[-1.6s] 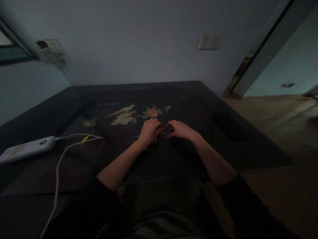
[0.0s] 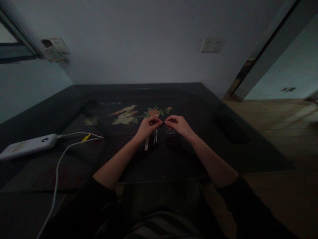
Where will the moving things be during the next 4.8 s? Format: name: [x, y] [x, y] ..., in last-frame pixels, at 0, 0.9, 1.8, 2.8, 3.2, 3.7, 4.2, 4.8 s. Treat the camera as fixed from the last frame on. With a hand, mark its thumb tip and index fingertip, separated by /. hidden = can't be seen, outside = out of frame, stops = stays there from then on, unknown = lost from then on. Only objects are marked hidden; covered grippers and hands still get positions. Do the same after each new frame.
dark razor cartridge: [163, 122] [165, 121] [161, 118] [159, 117] stops
black and silver razor handle: [156, 136] [156, 136] [156, 136] [155, 138] [156, 132] [161, 129] [166, 118] [167, 118]
left hand: [164, 123]/[161, 124] [165, 128]/[167, 118] [162, 122]/[160, 115] stops
right hand: [163, 122]/[165, 123] [166, 120]/[167, 122] [162, 121]/[164, 124] [153, 136]/[155, 135] [154, 135]/[157, 134] [160, 132]/[159, 130] [164, 120]/[167, 114] [168, 124]/[165, 119]

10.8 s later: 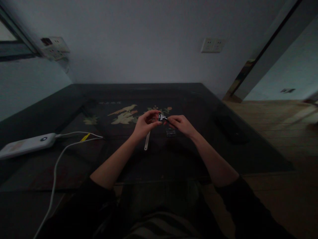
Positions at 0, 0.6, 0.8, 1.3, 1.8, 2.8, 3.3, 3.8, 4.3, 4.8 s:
left hand: [161, 123]/[160, 114] [162, 123]/[160, 113] [161, 124]/[159, 113] [162, 124]/[158, 115] [163, 126]/[159, 117] [160, 121]/[157, 114] [161, 122]/[161, 112] [160, 119]/[159, 113] [160, 120]/[159, 113] [159, 117]/[157, 114]

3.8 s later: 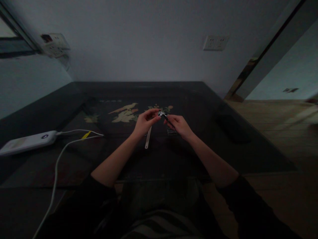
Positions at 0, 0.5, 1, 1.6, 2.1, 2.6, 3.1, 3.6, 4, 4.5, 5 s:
dark razor cartridge: [160, 113] [160, 113] [159, 112] [159, 114] [159, 114] [162, 118] [164, 116] [177, 121] [178, 122] [178, 122] hidden
black and silver razor handle: [169, 121] [169, 121] [169, 118] [169, 117] [167, 127] [167, 130] [169, 130] [182, 132] [182, 133] [183, 132] [183, 136]
left hand: [161, 118]/[161, 111] [161, 118]/[160, 111] [160, 116]/[158, 112] [163, 120]/[160, 114] [160, 117]/[159, 116] [163, 120]/[162, 118] [162, 120]/[162, 116] [165, 126]/[166, 126] [167, 132]/[169, 129] [170, 135]/[168, 127] [169, 136]/[168, 129]
right hand: [167, 114]/[164, 124] [167, 115]/[165, 124] [163, 119]/[164, 119] [164, 119]/[164, 119] [162, 123]/[162, 115] [162, 124]/[162, 120] [164, 122]/[163, 119] [178, 123]/[178, 120] [179, 124]/[179, 122] [179, 123]/[179, 119] [173, 128]/[171, 126]

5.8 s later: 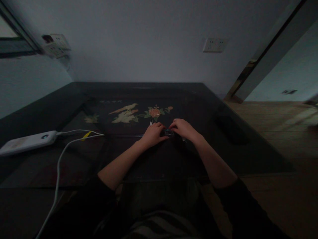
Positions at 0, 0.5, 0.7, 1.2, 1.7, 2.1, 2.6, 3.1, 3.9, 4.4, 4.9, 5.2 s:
dark razor cartridge: hidden hidden hidden [169, 130] [168, 122] [167, 121] [166, 123] [165, 124] [164, 123] [167, 126] [168, 128] [169, 131]
left hand: [167, 138]/[166, 130] [168, 138]/[167, 130] [167, 138]/[166, 131] [167, 138]/[167, 130] [167, 125]/[168, 121] [167, 124]/[165, 121] [164, 126]/[167, 124] [164, 128]/[166, 123] [165, 126]/[167, 121] [166, 128]/[166, 126] [166, 131]/[166, 128] [169, 136]/[168, 127]
right hand: [172, 129]/[169, 130] [171, 131]/[169, 129] [170, 130]/[170, 130] [170, 128]/[168, 129] [168, 124]/[168, 124] [168, 123]/[168, 122] [167, 123]/[169, 124] [166, 125]/[168, 130] [168, 125]/[169, 125] [168, 125]/[169, 125] [168, 128]/[169, 129] [170, 131]/[171, 131]

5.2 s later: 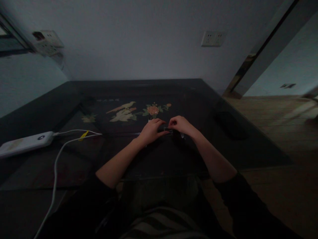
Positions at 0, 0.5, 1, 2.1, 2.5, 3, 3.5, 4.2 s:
left hand: [168, 133]/[167, 125] [167, 135]/[167, 126] [167, 135]/[167, 126] [166, 135]/[167, 131] stops

